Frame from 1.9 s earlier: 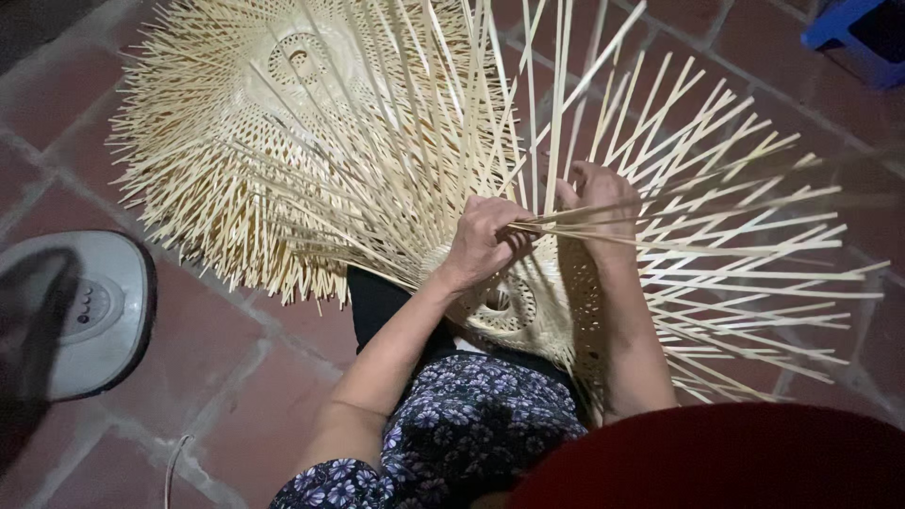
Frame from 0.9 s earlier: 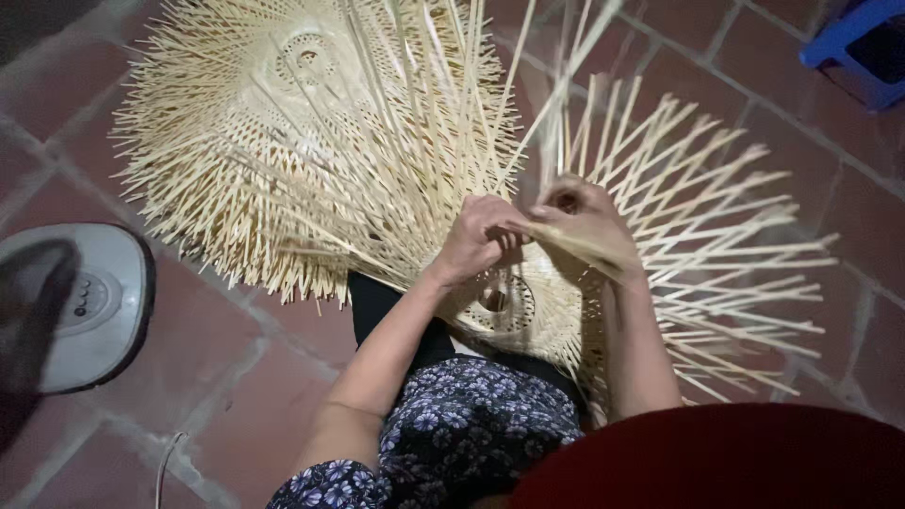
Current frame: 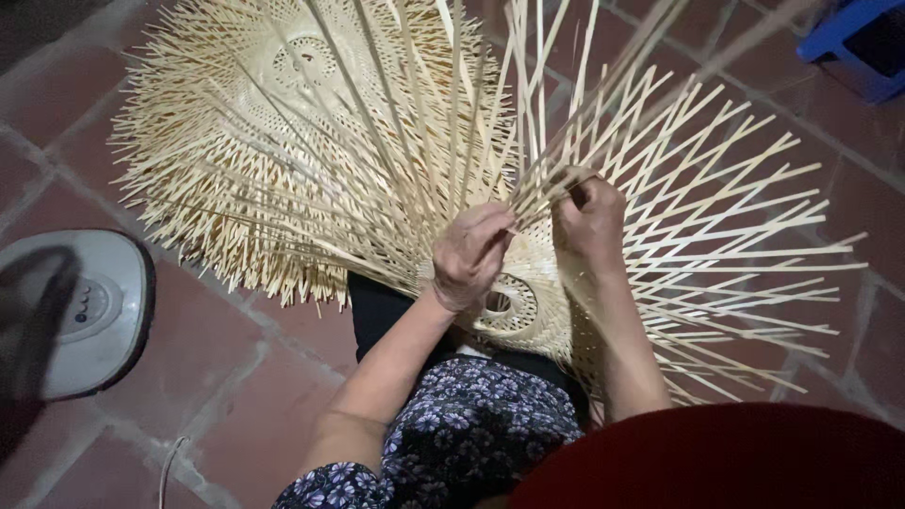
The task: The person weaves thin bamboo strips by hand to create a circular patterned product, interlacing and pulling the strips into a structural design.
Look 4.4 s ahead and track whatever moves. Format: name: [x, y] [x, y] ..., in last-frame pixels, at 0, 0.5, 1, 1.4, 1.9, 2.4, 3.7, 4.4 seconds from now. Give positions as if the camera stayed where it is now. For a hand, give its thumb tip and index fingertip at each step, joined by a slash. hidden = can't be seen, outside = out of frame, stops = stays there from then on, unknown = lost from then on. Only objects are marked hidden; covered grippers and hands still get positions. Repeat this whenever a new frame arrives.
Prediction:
left hand: [518, 216]/[508, 200] [513, 219]/[496, 204] [528, 228]/[518, 200] [535, 230]/[520, 209] [536, 232]/[529, 222] [540, 246]/[534, 233] [542, 238]/[536, 218] [538, 236]/[531, 228]
right hand: [566, 193]/[565, 196] [575, 180]/[568, 168] [575, 190]/[584, 180] [569, 196]/[575, 184] [541, 205]/[546, 189] [538, 212]/[545, 207] [574, 182]/[591, 146] [520, 213]/[525, 200]

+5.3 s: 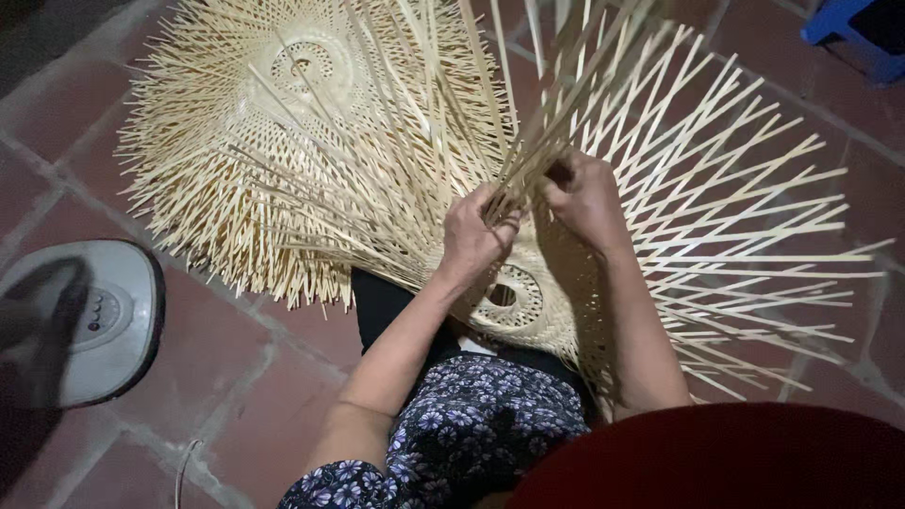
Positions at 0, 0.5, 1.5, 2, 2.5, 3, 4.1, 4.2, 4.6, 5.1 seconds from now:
partly woven circular bamboo piece with long loose strips: [523, 284] [520, 287] [527, 289] [529, 291] [525, 284] [527, 284] [526, 283] [527, 282] [574, 146] [511, 273]
left hand: [511, 213]/[507, 206] [514, 210]/[506, 201] [525, 233]/[523, 224] [526, 244]/[525, 229] [525, 210]/[518, 192] [520, 227]/[513, 217] [503, 217]/[492, 196] [482, 192]/[452, 173] [516, 23]/[506, 20] [532, 183]/[520, 158]
right hand: [545, 181]/[546, 177] [539, 182]/[544, 183] [526, 204]/[525, 188] [517, 207]/[536, 204] [563, 200]/[553, 194] [538, 182]/[543, 172] [550, 177]/[546, 155] [566, 175]/[558, 159] [697, 56]/[709, 20] [602, 200]/[586, 180]

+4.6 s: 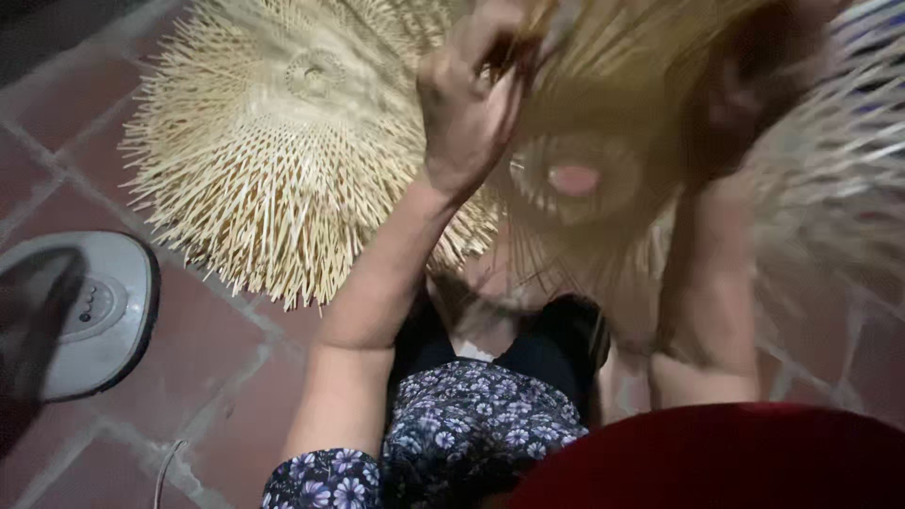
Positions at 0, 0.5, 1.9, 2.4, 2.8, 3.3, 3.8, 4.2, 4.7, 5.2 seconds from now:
partly woven circular bamboo piece with long loose strips: [587, 163] [521, 285] stops
left hand: [535, 46]/[526, 43] [545, 197]/[534, 173] [542, 232]/[545, 226] [541, 224]/[540, 214] [541, 241]/[552, 224] [553, 242]/[548, 237] [541, 225]/[541, 226] [541, 218]/[538, 220] [538, 239]/[538, 233] [543, 233]/[538, 227]
right hand: [706, 82]/[719, 49] [612, 217]/[597, 197] [587, 227]/[587, 211] [586, 242]/[579, 231] [572, 194]/[596, 163] [574, 195]/[609, 135] [561, 213]/[564, 206] [583, 242]/[581, 228] [570, 197]/[569, 186] [561, 205]/[563, 202]

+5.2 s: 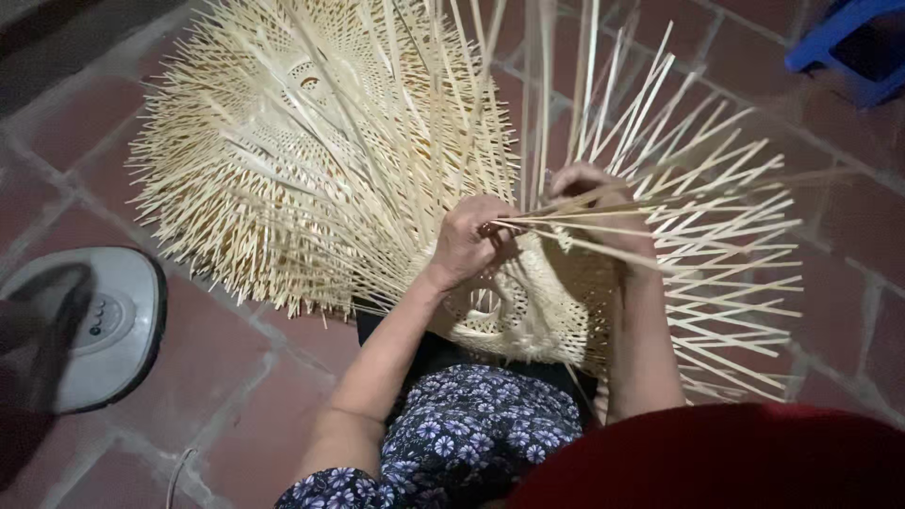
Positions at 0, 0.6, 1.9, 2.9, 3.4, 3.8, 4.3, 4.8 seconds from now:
left hand: [526, 229]/[522, 223] [520, 210]/[520, 202] [512, 211]/[510, 206] [525, 223]/[509, 200] [526, 235]/[522, 229] [515, 221]/[507, 202] [514, 227]/[507, 215] [509, 210]/[505, 207]
right hand: [542, 200]/[545, 197] [565, 238]/[555, 211] [595, 238]/[563, 215] [551, 179]/[558, 173] [541, 179]/[536, 195] [552, 203]/[545, 202] [533, 184]/[534, 174] [611, 227]/[560, 218]

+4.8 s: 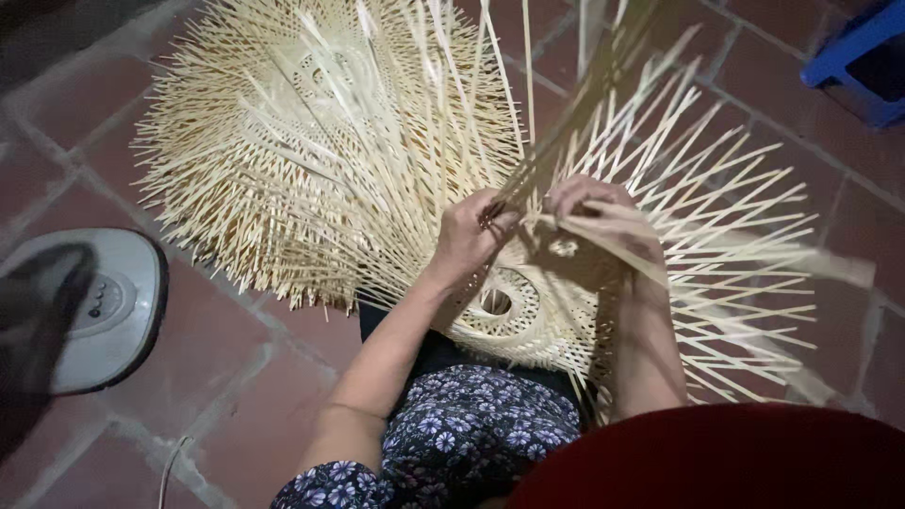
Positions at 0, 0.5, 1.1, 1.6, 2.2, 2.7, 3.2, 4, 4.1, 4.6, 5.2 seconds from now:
partly woven circular bamboo piece with long loose strips: [518, 290] [519, 295] [518, 295] [515, 291] [518, 291] [520, 289] [605, 48] [512, 285] [509, 289] stops
left hand: [517, 212]/[513, 210] [526, 235]/[514, 229] [526, 229]/[526, 226] [510, 215]/[512, 215] [505, 217]/[502, 214] [483, 193]/[457, 172] unknown
right hand: [622, 234]/[570, 223] [536, 165]/[543, 155] [503, 197]/[524, 176] [546, 217]/[537, 206] [533, 190]/[534, 178] [555, 172]/[556, 171] outside [591, 191]/[596, 183] [586, 192]/[594, 179] [582, 206]/[578, 191] [545, 216]/[552, 205]

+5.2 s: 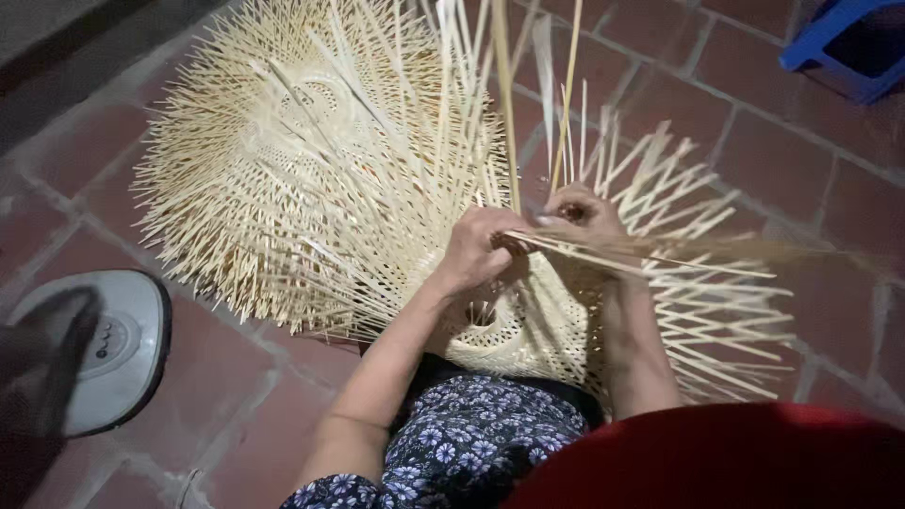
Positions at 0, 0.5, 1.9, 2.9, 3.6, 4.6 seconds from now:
left hand: [528, 234]/[533, 234] [530, 241]/[532, 238] [525, 243]/[525, 235] [518, 234]/[523, 226] [509, 223]/[489, 209] [522, 225]/[512, 213]
right hand: [541, 226]/[548, 216] [565, 189]/[583, 164] [551, 191]/[561, 175] [556, 190]/[566, 163] [578, 191]/[573, 165] [558, 208]/[559, 195]

